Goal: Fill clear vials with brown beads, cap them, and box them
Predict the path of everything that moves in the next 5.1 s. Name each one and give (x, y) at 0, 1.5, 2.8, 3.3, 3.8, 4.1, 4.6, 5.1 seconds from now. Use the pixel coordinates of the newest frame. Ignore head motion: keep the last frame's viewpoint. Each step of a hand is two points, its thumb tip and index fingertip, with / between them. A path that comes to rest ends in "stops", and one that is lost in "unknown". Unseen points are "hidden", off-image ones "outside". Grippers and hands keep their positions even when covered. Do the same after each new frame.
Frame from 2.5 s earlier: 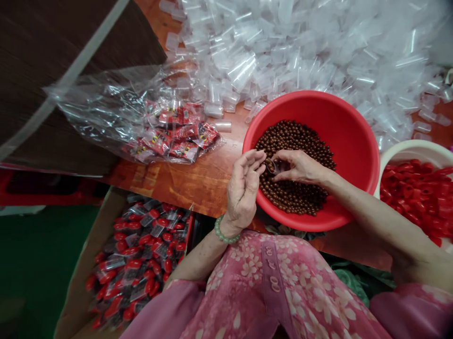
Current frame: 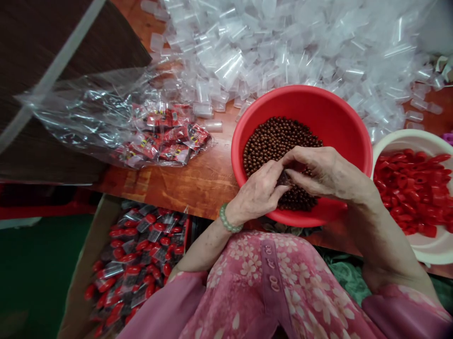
clear plastic vial: (283, 178) (280, 175) (263, 173) (261, 173) (264, 169) (260, 168) (262, 166) (270, 170)
red plastic cap: hidden hidden hidden (367, 158) (280, 159) (281, 162) (282, 163) hidden
left hand: (289, 187)/(292, 164) (286, 191)/(295, 156) (249, 160)/(284, 154) (248, 156)/(281, 154) (263, 164)/(277, 154) (285, 166)/(274, 159) (281, 161)/(274, 158) (297, 179)/(286, 167)
right hand: (290, 172)/(284, 174) (363, 204)/(365, 212) unknown

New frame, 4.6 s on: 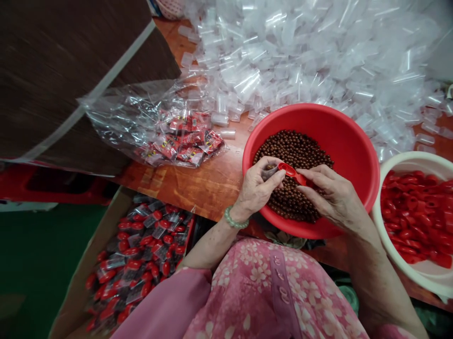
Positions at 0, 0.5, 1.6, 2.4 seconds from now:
red plastic cap: (290, 172) hidden (282, 172) (279, 165)
left hand: (290, 171)/(283, 167) (303, 189)/(294, 177) (298, 194)/(284, 183) (299, 184)/(292, 180)
right hand: (298, 186)/(291, 172) (294, 191)/(281, 172) (283, 180)/(280, 171) (270, 188)/(277, 161)

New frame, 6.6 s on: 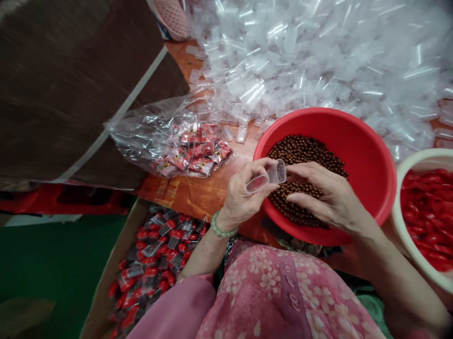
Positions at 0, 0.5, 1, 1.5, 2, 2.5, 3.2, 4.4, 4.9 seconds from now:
clear plastic vial: (277, 171) (304, 175) (302, 181) (301, 176) (301, 171) (319, 176) (309, 177) (301, 174) (302, 174)
clear plastic vial: (256, 183) (279, 180) (281, 179) (270, 168) (275, 162) hidden hidden hidden hidden
left hand: (277, 185)/(267, 181) (302, 186)/(288, 182) (299, 183)/(293, 182) (284, 167)/(281, 162) (278, 169)/(281, 156) (315, 185)/(312, 165) (316, 186)/(315, 179) (314, 190)/(310, 167) (311, 193)/(311, 166)
right hand: (289, 197)/(284, 173) (304, 186)/(287, 168) (300, 192)/(298, 180) (300, 177)/(295, 177) (299, 185)/(293, 167) (318, 191)/(309, 172) (315, 189)/(318, 176) unknown

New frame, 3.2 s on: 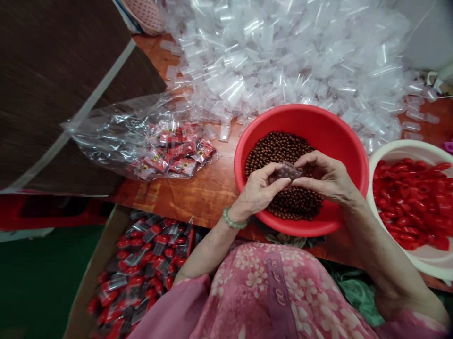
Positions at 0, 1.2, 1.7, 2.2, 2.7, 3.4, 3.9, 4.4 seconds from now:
red plastic cap: hidden hidden hidden hidden (322, 178) (299, 183) (297, 185) (298, 181)
left hand: (293, 180)/(293, 174) (292, 184)/(288, 162) (289, 187)/(289, 161) (295, 179)/(293, 168) (301, 191)/(300, 184) (297, 188)/(296, 186) (298, 193)/(307, 176) (296, 184)/(298, 176)

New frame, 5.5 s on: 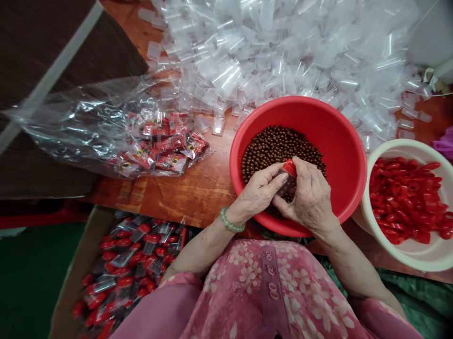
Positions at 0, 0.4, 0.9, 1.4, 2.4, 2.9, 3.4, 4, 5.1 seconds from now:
clear plastic vial: (282, 176) (281, 177) (282, 178) (280, 178) (292, 201) (170, 222) hidden hidden hidden
red plastic cap: (290, 168) (290, 171) (288, 171) (289, 170) (298, 186) (173, 211) hidden hidden hidden
left hand: (295, 175)/(301, 169) (294, 178)/(299, 167) (294, 178)/(299, 167) (296, 183)/(290, 162) (314, 213)/(310, 171) (179, 211)/(176, 195) (140, 234)/(133, 223) (266, 181)/(268, 173) (261, 180)/(268, 175)
right hand: (275, 188)/(290, 157) (276, 188)/(288, 160) (272, 190)/(285, 161) (277, 195)/(289, 162) (283, 213)/(292, 176) (306, 179)/(301, 170) (284, 174)/(281, 168) (285, 165)/(289, 167) (288, 182)/(283, 186)

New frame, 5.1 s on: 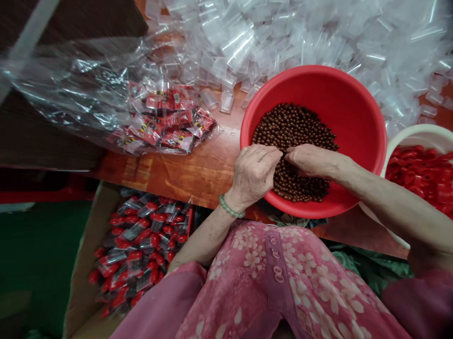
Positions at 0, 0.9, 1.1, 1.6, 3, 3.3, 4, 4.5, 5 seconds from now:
clear plastic vial: hidden (297, 160) (298, 165) (311, 165) (305, 169) (302, 164) (303, 180) (300, 168) (286, 162)
red plastic cap: hidden hidden hidden hidden hidden hidden (344, 168) (336, 149) (306, 160)
left hand: (276, 159)/(282, 155) (301, 173)/(294, 142) (306, 179)/(300, 146) (318, 182)/(313, 150) (324, 179)/(312, 164) (324, 175)/(310, 163) (326, 193)/(318, 183) (321, 180)/(314, 167) (314, 165)/(298, 157)
right hand: (299, 166)/(293, 170) (304, 180)/(288, 156) (308, 185)/(292, 160) (315, 186)/(308, 154) unknown

